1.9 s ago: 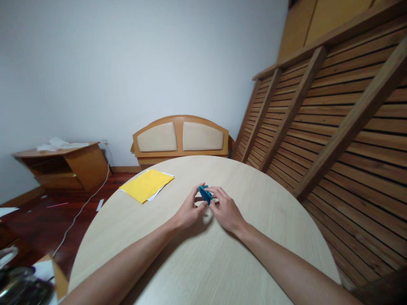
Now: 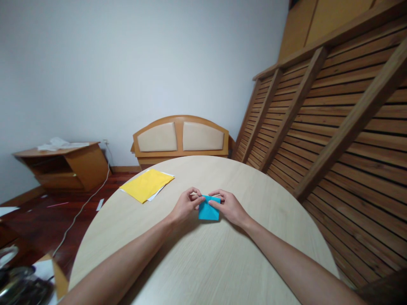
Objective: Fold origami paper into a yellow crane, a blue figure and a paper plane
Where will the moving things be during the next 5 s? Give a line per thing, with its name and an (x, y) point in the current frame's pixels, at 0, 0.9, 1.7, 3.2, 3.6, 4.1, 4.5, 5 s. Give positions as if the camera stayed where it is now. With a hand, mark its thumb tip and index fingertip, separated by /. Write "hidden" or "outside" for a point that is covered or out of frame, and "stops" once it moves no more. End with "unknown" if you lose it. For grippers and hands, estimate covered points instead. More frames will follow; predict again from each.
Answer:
left hand: (208, 197)/(201, 195) (208, 198)/(205, 200) (204, 199)/(205, 196) (203, 210)/(204, 211) (200, 210)/(202, 212) (199, 204)/(202, 205) (200, 205)/(204, 203) (199, 209)/(210, 204)
right hand: (208, 202)/(208, 196) (206, 205)/(214, 209) (211, 204)/(209, 204) (210, 217)/(204, 213) (212, 212)/(208, 212) (214, 202)/(210, 199) (213, 205)/(207, 206) (214, 209)/(208, 205)

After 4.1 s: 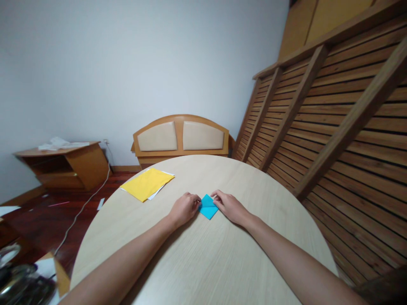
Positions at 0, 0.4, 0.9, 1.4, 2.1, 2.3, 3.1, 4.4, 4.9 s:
blue origami paper: (208, 207) (208, 208) (208, 210) (212, 212) (210, 215) (209, 199) (208, 203) stops
left hand: (199, 203)/(202, 203) (200, 204)/(204, 201) (199, 208)/(210, 203) (206, 213)/(205, 211) (205, 205)/(207, 206) (204, 196)/(203, 198) (197, 205)/(203, 204) (205, 215)/(210, 201) (203, 207)/(208, 197)
right hand: (214, 201)/(210, 198) (212, 204)/(207, 204) (214, 207)/(208, 204) (216, 201)/(217, 203) (209, 202)/(210, 201) (209, 200)/(213, 189) (219, 203)/(211, 203) (208, 225)/(205, 202) (208, 225)/(202, 207)

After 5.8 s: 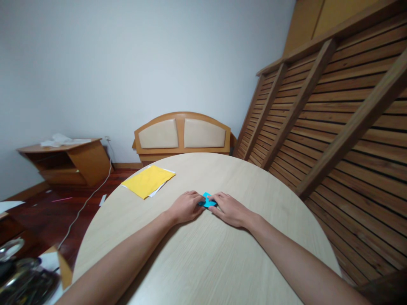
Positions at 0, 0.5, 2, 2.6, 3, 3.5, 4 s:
left hand: (205, 209)/(207, 204) (202, 207)/(206, 207) (200, 199)/(205, 196) (199, 206)/(207, 197) (203, 206)/(209, 199) (203, 206)/(210, 200) (205, 205)/(208, 205)
right hand: (209, 208)/(208, 202) (209, 210)/(203, 200) (212, 196)/(208, 194) (210, 206)/(204, 195) (214, 206)/(207, 198) (212, 204)/(211, 202) (211, 205)/(210, 203)

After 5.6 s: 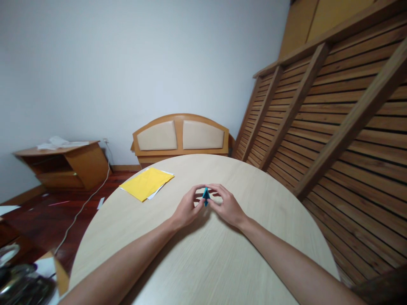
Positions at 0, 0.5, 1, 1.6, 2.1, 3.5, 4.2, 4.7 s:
blue origami paper: (206, 197) (205, 195) (206, 194) (204, 194) (206, 196) (207, 206) stops
left hand: (206, 198)/(207, 186) (204, 195)/(206, 187) (205, 195)/(204, 188) (206, 198)/(202, 187) (208, 198)/(205, 194) (207, 200)/(208, 204) stops
right hand: (209, 200)/(203, 187) (213, 197)/(203, 191) (214, 197)/(204, 193) (207, 202)/(208, 194) (207, 205)/(208, 186) (206, 204)/(204, 202) (209, 200)/(207, 202) (211, 201)/(209, 203)

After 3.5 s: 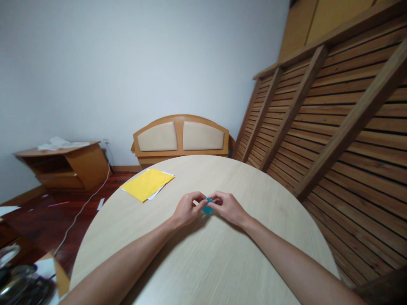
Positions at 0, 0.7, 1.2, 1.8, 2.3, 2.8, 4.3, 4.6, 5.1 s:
left hand: (208, 200)/(208, 204) (208, 201)/(211, 203) (208, 202)/(210, 205) (206, 204)/(210, 205) (206, 198)/(208, 199) (203, 194)/(202, 196) (205, 204)/(205, 201) (206, 203)/(205, 203) (204, 207)/(206, 206)

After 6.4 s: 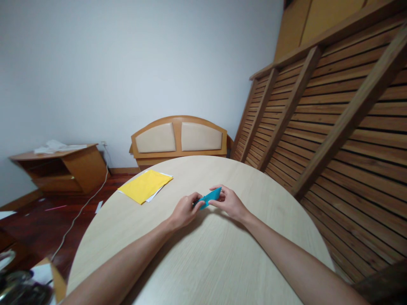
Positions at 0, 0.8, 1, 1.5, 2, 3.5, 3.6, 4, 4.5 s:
blue origami paper: (209, 198) (208, 199) (207, 200) (208, 200) (207, 203) (229, 172) (235, 170) (247, 169) (245, 170)
left hand: (205, 201)/(204, 204) (206, 204)/(201, 207) (208, 202)/(201, 208) (203, 206)/(203, 204) (202, 207)/(204, 204) (196, 203)/(198, 199) stops
right hand: (208, 201)/(210, 191) (211, 195)/(210, 199) (211, 195)/(210, 196) (211, 199)/(211, 199) (215, 205)/(209, 203) (236, 174)/(235, 174) (241, 173)/(239, 172) (250, 170)/(251, 170) (246, 171)/(249, 171)

